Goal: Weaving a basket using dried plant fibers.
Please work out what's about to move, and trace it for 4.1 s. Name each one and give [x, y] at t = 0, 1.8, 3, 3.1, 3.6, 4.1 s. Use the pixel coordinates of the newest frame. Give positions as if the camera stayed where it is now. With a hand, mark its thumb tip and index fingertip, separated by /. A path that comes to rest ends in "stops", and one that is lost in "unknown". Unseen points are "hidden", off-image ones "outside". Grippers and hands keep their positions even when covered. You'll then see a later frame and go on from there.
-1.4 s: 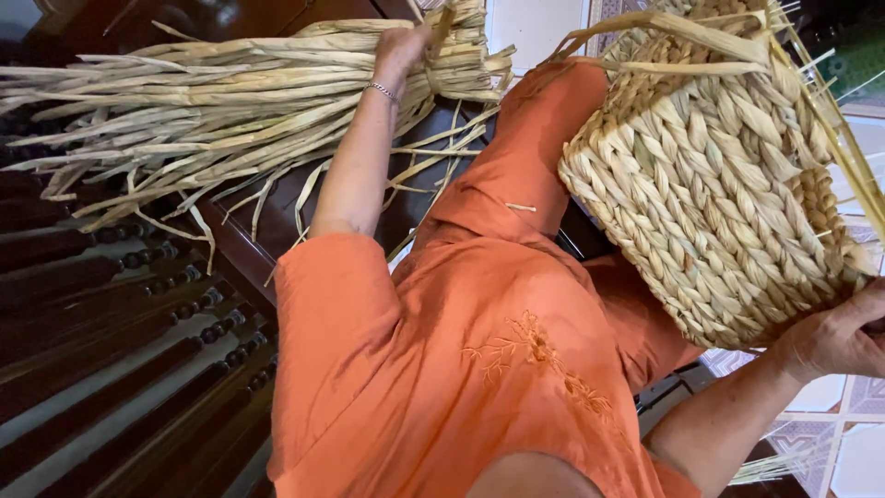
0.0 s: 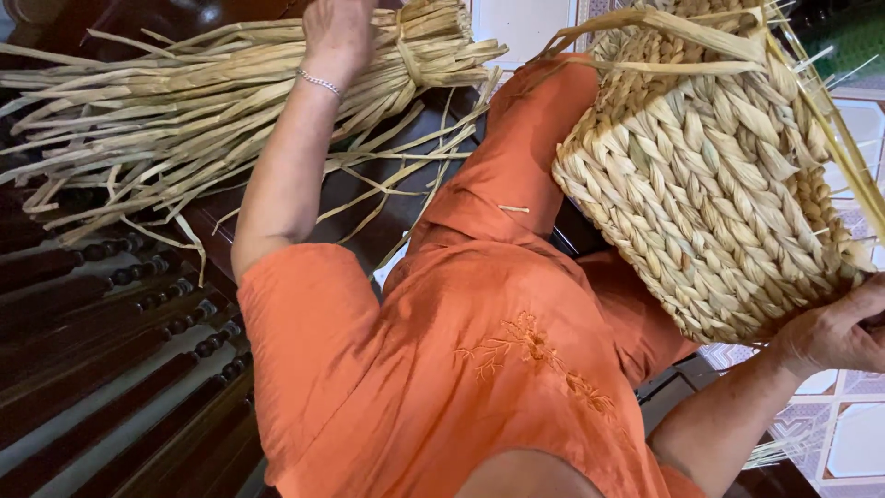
woven basket: [716, 183] [720, 182] [778, 149] [825, 155] [820, 179] [837, 193]
long dried fiber strand: hidden [418, 32] [762, 136] [813, 176] [864, 318] outside
bundle of dried fibers: [263, 104] [260, 100] [322, 55] stops
left hand: [356, 30]/[355, 26] outside [684, 145]/[686, 134] [727, 190]/[732, 179] outside [865, 264]/[869, 259]
right hand: outside/[864, 282] outside/[876, 272] outside outside outside outside

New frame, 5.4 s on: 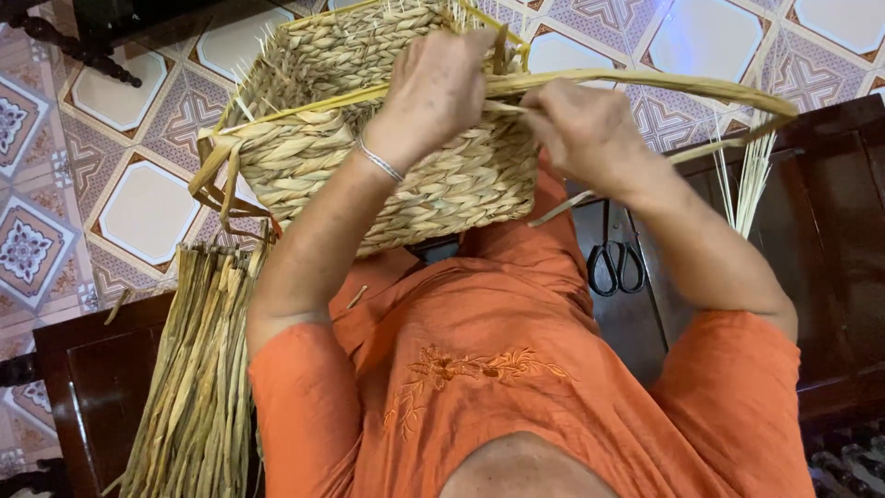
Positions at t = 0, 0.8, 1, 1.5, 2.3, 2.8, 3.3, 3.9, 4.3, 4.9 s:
woven basket: [376, 127] [382, 126] [384, 126] [383, 126] [369, 124] [359, 129] stops
long dried fiber strand: [664, 83] [681, 142] [635, 142] [602, 144] [614, 140] [606, 141] [670, 106] [518, 152] [499, 123] [476, 109]
left hand: [465, 66]/[490, 31] [520, 120]/[513, 48] [524, 108]/[524, 39] [505, 103]/[490, 104] [495, 70]/[475, 58] [487, 65]/[473, 68] [487, 79]/[479, 69] [492, 80]/[506, 33] [503, 84]/[495, 74] [489, 88]/[495, 73]
right hand: [526, 117]/[538, 107] [533, 51]/[537, 42] [541, 54]/[540, 45] [521, 75]/[546, 67] [576, 106]/[582, 120] [638, 122]/[658, 106] [813, 93]/[835, 69] [500, 127]/[502, 111] [529, 117]/[515, 96] [516, 92]/[509, 86]

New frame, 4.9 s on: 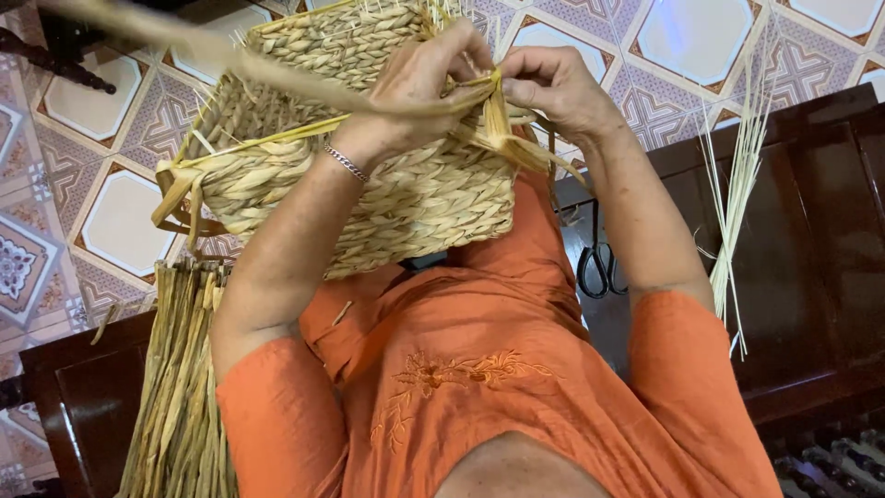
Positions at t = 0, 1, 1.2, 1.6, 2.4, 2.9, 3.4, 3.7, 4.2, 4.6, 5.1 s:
woven basket: [346, 138] [345, 133] [343, 133] [349, 138] [352, 135] [343, 137] [340, 142] [341, 144] [346, 143] [343, 142] [295, 155]
long dried fiber strand: [463, 108] [523, 120] [518, 109] [493, 107] [607, 61] [593, 58] [659, 102] [635, 58] [677, 157] [651, 170] [482, 144]
left hand: [475, 86]/[481, 70] [474, 92]/[505, 84] [464, 90]/[515, 83] [464, 101]/[509, 70] [478, 107]/[477, 95] [472, 89]/[471, 95] [481, 97]/[482, 98] [485, 101]/[487, 89] [493, 97]/[481, 112] [502, 86]/[481, 90] [353, 67]/[335, 97]
right hand: [504, 88]/[496, 83] [497, 34]/[511, 36] [502, 36]/[514, 35] [541, 48]/[546, 57] [717, 48]/[711, 42] [630, 46]/[624, 33] [532, 97]/[540, 96] [510, 173]/[526, 105] [521, 78]/[519, 75] [500, 85]/[500, 107] [512, 66]/[502, 79]

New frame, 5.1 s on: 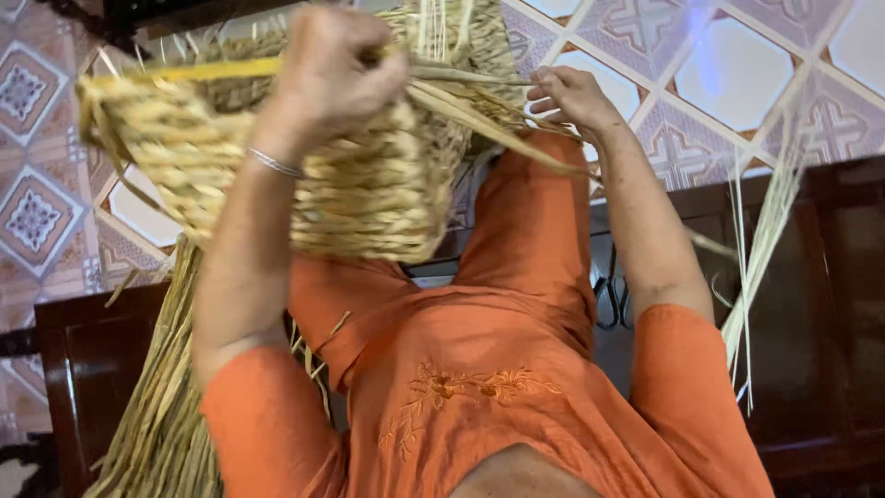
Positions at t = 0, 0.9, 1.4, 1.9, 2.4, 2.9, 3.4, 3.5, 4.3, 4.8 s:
woven basket: [318, 131] [353, 117] [429, 108] [402, 134] [400, 139] [409, 131] [402, 129] [404, 127] [395, 132] [402, 127]
long dried fiber strand: [512, 138] [299, 191] [350, 258] [302, 285] [293, 298] [305, 295] [310, 297] [315, 297] [286, 310] [309, 301]
left hand: [393, 46]/[370, 74] [130, 96]/[143, 105] [251, 153]/[248, 144] [257, 163]/[262, 153] [272, 189]/[275, 151] [296, 190]/[284, 148] [306, 179]/[285, 151] [303, 181]/[282, 142] [290, 180]/[271, 178] [272, 153]/[249, 143]
right hand: [542, 68]/[529, 80] [540, 34]/[543, 24] [583, 79]/[613, 39] [325, 182]/[305, 143] [329, 190]/[306, 152] [328, 172]/[298, 158] [300, 149]/[297, 136] [298, 165]/[288, 144] [314, 154]/[319, 136] [321, 168]/[345, 158]

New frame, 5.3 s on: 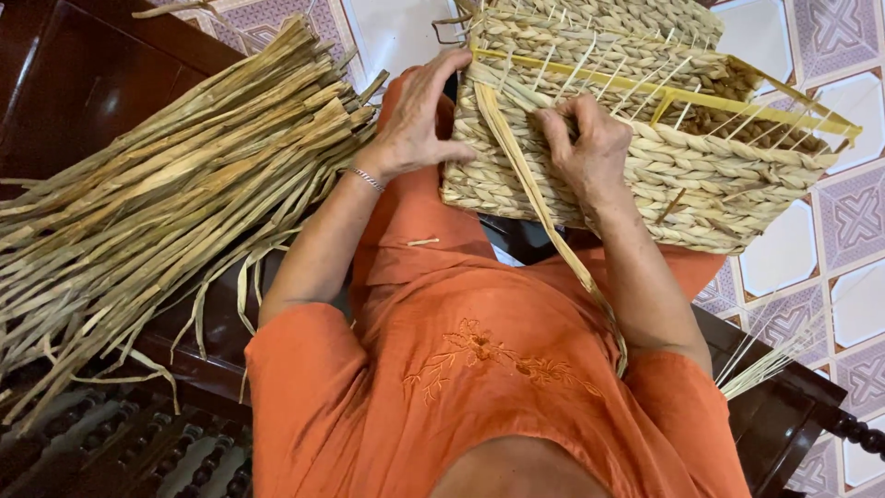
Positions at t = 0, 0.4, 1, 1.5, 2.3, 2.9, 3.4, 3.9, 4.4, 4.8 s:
long dried fiber strand: [553, 232] [553, 232] [568, 238] [529, 151] [719, 148] [718, 144] [741, 198] [630, 162] [617, 163] [598, 136]
left hand: [473, 156]/[467, 56] [478, 137]/[470, 74] [504, 69]/[497, 59] [521, 76]/[539, 59] [524, 103]/[517, 99] [526, 62]/[557, 31] [531, 124]/[571, 83] [561, 100]/[558, 83] [554, 69]/[552, 56] [557, 81]/[572, 52]
right hand: [543, 111]/[564, 114] [557, 102]/[575, 109] [559, 111]/[572, 115] [527, 167]/[549, 169] [557, 86]/[591, 77] [529, 142]/[572, 107] [580, 88]/[583, 82] [590, 83]/[599, 82] [596, 107]/[610, 122] [577, 148]/[615, 136]

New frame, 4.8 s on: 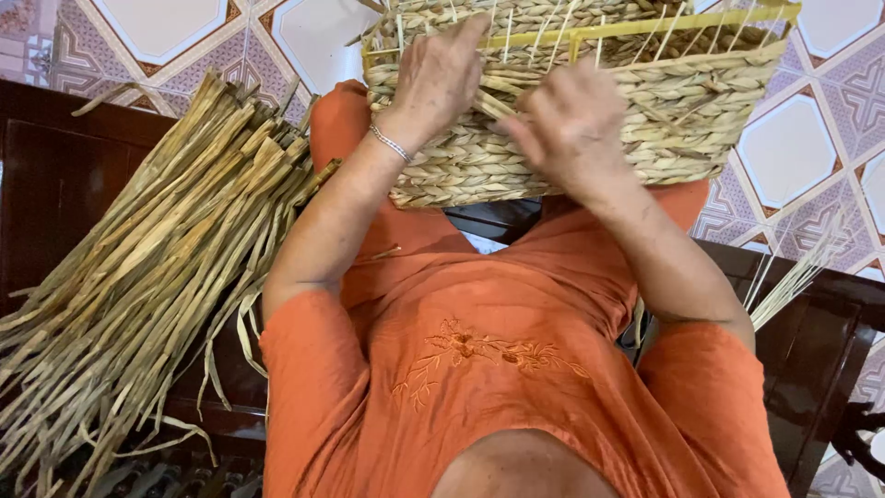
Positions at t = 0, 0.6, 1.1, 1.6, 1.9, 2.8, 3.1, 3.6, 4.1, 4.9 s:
woven basket: [567, 94] [565, 97] [567, 99] [560, 94] [558, 91] [562, 97] [563, 100] [555, 97] [553, 94] [533, 98]
long dried fiber strand: [498, 108] [661, 139] [628, 121] [631, 132] [629, 127] [529, 103] [524, 106] [578, 116] [585, 122] [584, 165]
left hand: [476, 58]/[480, 25] [490, 93]/[485, 64] [476, 78]/[469, 80] [479, 52]/[487, 9] [489, 48]/[501, 34] [496, 83]/[489, 78] [495, 82]/[482, 85] [500, 43]/[495, 37] [507, 36]/[498, 29] [481, 40]/[469, 39]
right hand: [506, 121]/[539, 99] [519, 46]/[531, 45] [500, 63]/[537, 56] [489, 110]/[525, 77] [509, 112]/[510, 86] [516, 62]/[536, 61] [513, 70]/[548, 73] [583, 64]/[612, 65] [586, 60]/[609, 67] [590, 63]/[624, 66]

